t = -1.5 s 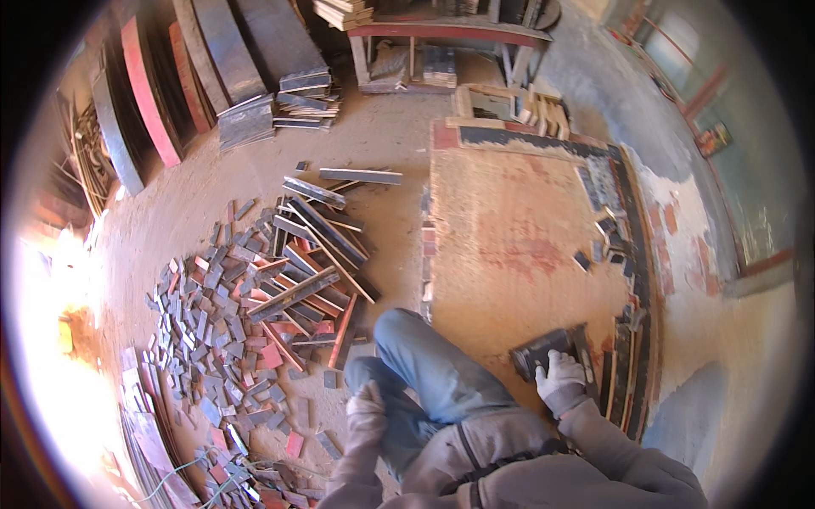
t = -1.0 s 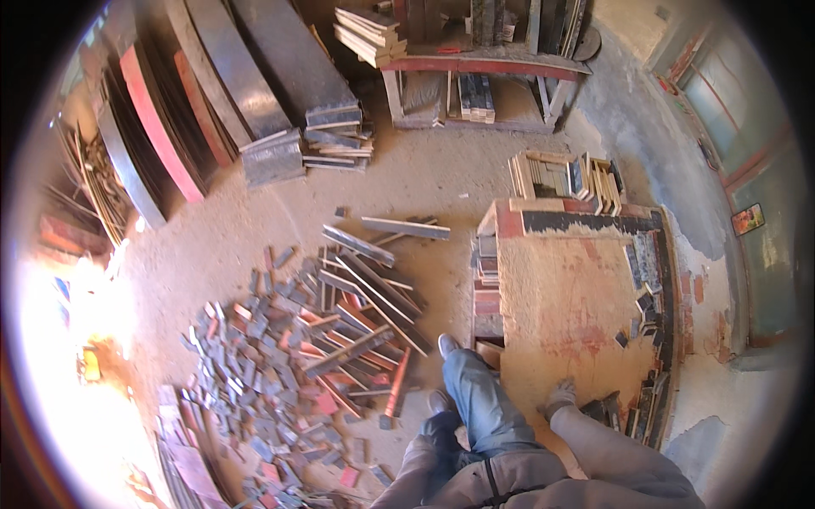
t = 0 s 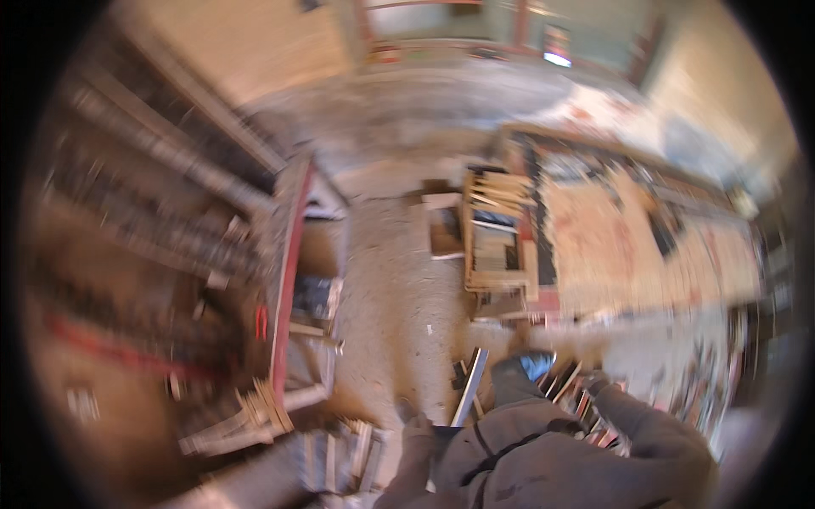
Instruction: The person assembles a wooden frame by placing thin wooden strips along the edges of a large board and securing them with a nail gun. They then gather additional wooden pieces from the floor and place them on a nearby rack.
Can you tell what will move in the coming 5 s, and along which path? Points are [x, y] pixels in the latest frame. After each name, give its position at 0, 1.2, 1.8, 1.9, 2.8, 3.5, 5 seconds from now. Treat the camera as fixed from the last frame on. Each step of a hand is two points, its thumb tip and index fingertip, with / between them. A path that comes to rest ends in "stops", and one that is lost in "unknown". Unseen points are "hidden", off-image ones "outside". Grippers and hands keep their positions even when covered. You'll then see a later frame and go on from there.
black L-shaped wooden piece: [470, 386] [470, 386] [452, 383] [445, 381] [403, 373] [408, 383] hidden
mottled black L-shaped wooden piece: [489, 432] [489, 432] [478, 397] [464, 390] [416, 371] [414, 379] hidden
black L-shaped wooden piece: [481, 407] [481, 407] [481, 407] [481, 407] [481, 407] [481, 407] [467, 384]
left hand: [424, 417]/[424, 421] [444, 402]/[436, 393] [459, 388]/[455, 382] [449, 382]/[447, 376] [407, 373]/[418, 370] [409, 371]/[418, 370] [434, 378]/[439, 381]
right hand: [574, 386]/[578, 386] [468, 447]/[482, 449] [467, 431]/[479, 422] [463, 418]/[471, 408] [431, 402]/[436, 389] [428, 404]/[427, 389] [461, 407]/[473, 404]

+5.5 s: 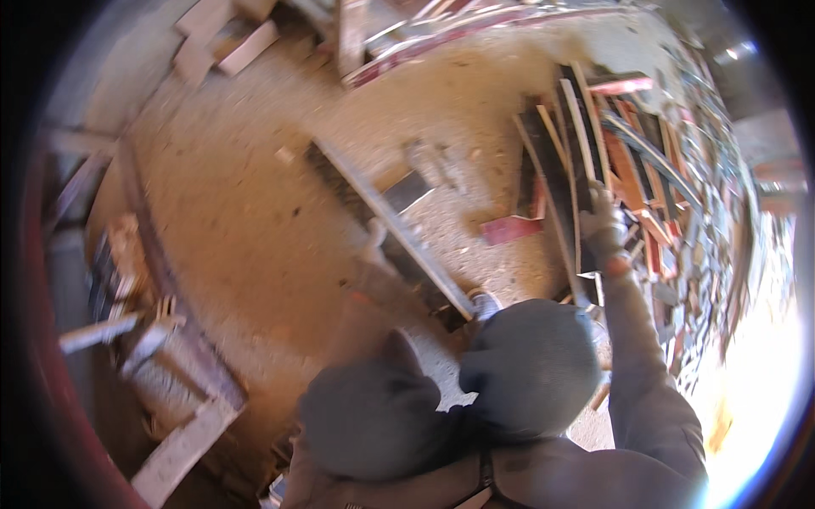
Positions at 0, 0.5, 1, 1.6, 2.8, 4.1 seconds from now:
black L-shaped wooden piece: [386, 235] [380, 237] [391, 235] [384, 230] [170, 350] hidden
black L-shaped wooden piece: [579, 178] [394, 226] [400, 229] [391, 222] [171, 345] hidden
black L-shaped wooden piece: [550, 204] [550, 204] [554, 194] [387, 210] [164, 347] hidden
black L-shaped wooden piece: hidden [584, 134] [584, 134] [584, 134] hidden [522, 148]
left hand: [374, 220]/[406, 221] [366, 224]/[388, 222] [376, 225]/[399, 226] [376, 226]/[396, 231] [151, 346]/[157, 336] [375, 193]/[394, 194]
right hand: [585, 214]/[590, 188] [430, 247]/[430, 241] [541, 250]/[571, 233] [426, 257]/[419, 227] [353, 238]/[333, 191] [517, 218]/[517, 218]

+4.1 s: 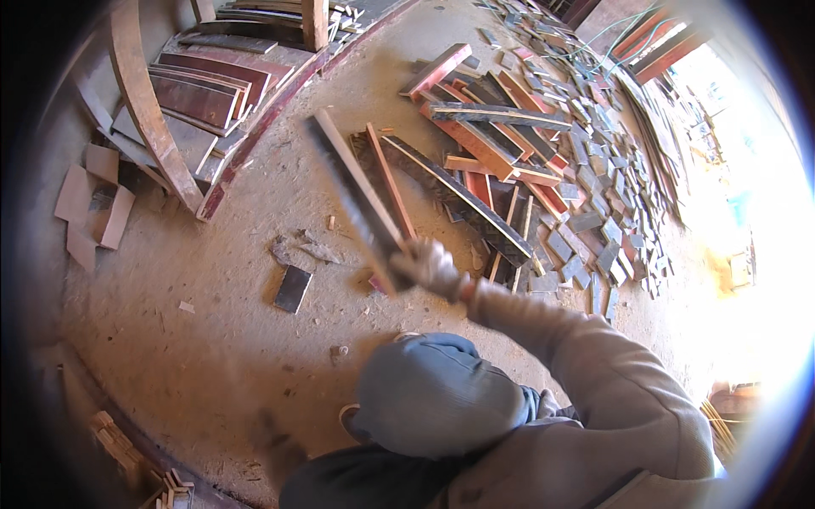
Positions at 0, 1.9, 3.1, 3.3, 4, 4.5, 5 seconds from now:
black L-shaped wooden piece: [357, 200] [293, 322] [295, 322] [291, 334] [290, 336] [286, 334] [226, 490]
black L-shaped wooden piece: [461, 201] [416, 157] [334, 288] [334, 288] [317, 276] [298, 310] [223, 476]
black L-shaped wooden piece: [499, 116] hidden [306, 270] [296, 313] [290, 330] [282, 332] outside
left hand: [256, 317]/[275, 304] [321, 343]/[328, 332] [302, 316]/[324, 312] [288, 327]/[315, 307] [309, 325]/[315, 321] [291, 337]/[299, 316] [228, 467]/[221, 465]
right hand: [391, 259]/[395, 257] [437, 220]/[436, 221] [402, 297]/[384, 277] [388, 339]/[367, 321] [349, 322]/[362, 280] [338, 357]/[335, 313] [286, 348]/[266, 327]

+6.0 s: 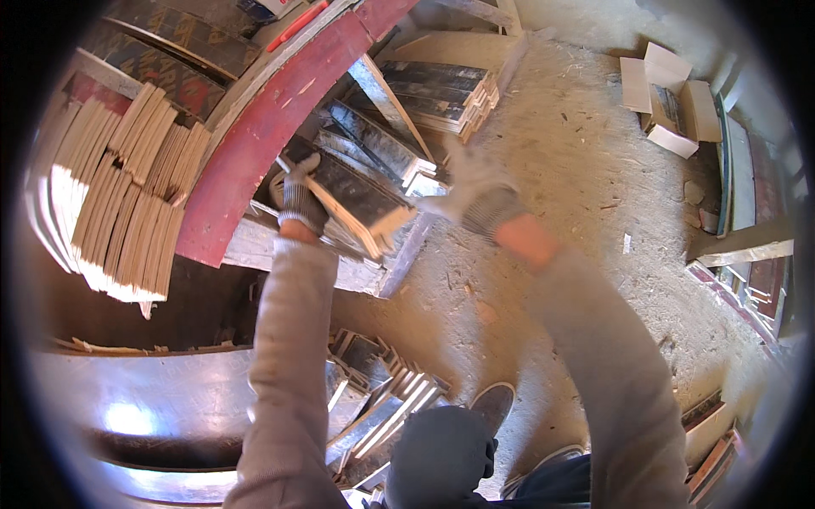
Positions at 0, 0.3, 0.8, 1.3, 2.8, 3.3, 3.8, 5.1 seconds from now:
black L-shaped wooden piece: [346, 197] [349, 215] [366, 208] [372, 210] [365, 147] [369, 142] stops
black L-shaped wooden piece: [353, 193] [356, 210] [371, 203] [376, 206] hidden hidden hidden hidden
black L-shaped wooden piece: [350, 195] [354, 213] [369, 206] [373, 210] hidden hidden hidden hidden
stack of black L-shaped wooden pieces: [379, 146] [377, 152] [400, 165] [381, 166] [421, 169] stops
red and black L-shaped wooden piece: [684, 425] [684, 425] [684, 425] [684, 425] [684, 425] [684, 425] [690, 425] [647, 480]
left hand: [320, 153]/[329, 151] [318, 173]/[321, 175] [350, 184]/[361, 182] [351, 189]/[365, 188] [362, 111]/[356, 115] [364, 167]/[354, 160] [619, 373]/[625, 352] [637, 478]/[627, 474]
right hand: [440, 197]/[456, 144] [412, 197]/[395, 157] [478, 212]/[455, 188] [464, 205]/[435, 177] [575, 300]/[574, 288] [632, 498]/[631, 497] [656, 432]/[661, 435] outside

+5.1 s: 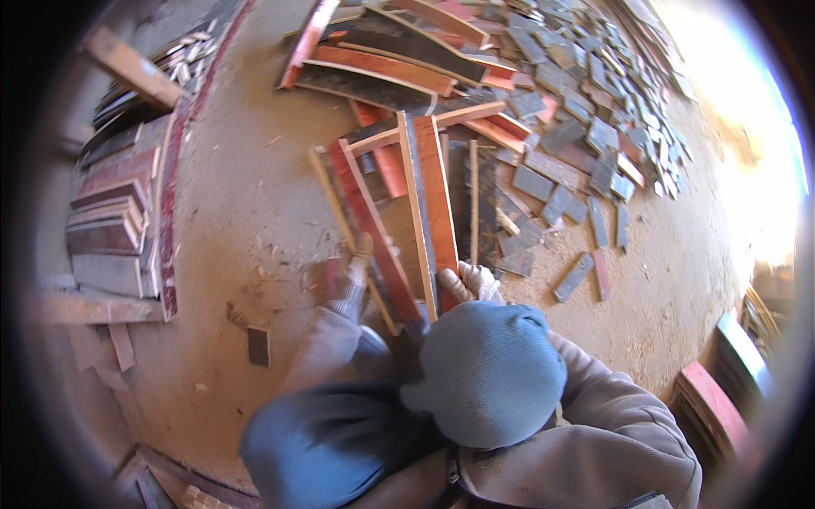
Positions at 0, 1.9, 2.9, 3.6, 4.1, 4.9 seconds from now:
red and black L-shaped wooden piece: [363, 235] [345, 256] [281, 302] [259, 404] [276, 490] [307, 483]
orange-red L-shaped wooden piece: [428, 210] [350, 248] [297, 290] [260, 384] [280, 485] [314, 476]
short black L-shaped wooden piece: [474, 204] [434, 222] [300, 284] [255, 384] [279, 484] [314, 475]
orange L-shaped wooden piece: [446, 122] [446, 122] [363, 138] [261, 371] [286, 478] [316, 469]
left hand: [370, 245]/[380, 249] [345, 244]/[340, 245] [291, 307]/[311, 273] [266, 408]/[269, 388] [277, 483]/[269, 486] [331, 481]/[308, 494]
right hand: [438, 273]/[442, 281] [425, 243]/[443, 229] [392, 152]/[398, 144] [257, 370]/[263, 370] [329, 297]/[330, 291] [320, 333]/[326, 333]

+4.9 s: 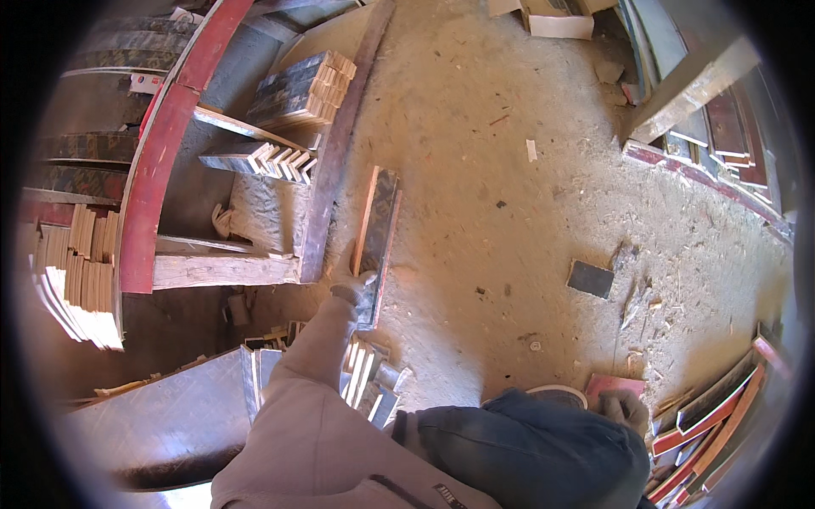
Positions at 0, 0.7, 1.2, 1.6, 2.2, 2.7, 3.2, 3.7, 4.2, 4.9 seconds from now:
left hand: [374, 275]/[354, 239] [375, 146]/[356, 147] [376, 127]/[354, 136] [381, 140]/[372, 140] [380, 105]/[377, 102] outside unknown
right hand: [610, 397]/[604, 395] [681, 295]/[678, 292] [667, 305]/[666, 302] [661, 293]/[662, 294] [661, 283]/[663, 281] [684, 273]/[685, 269] unknown

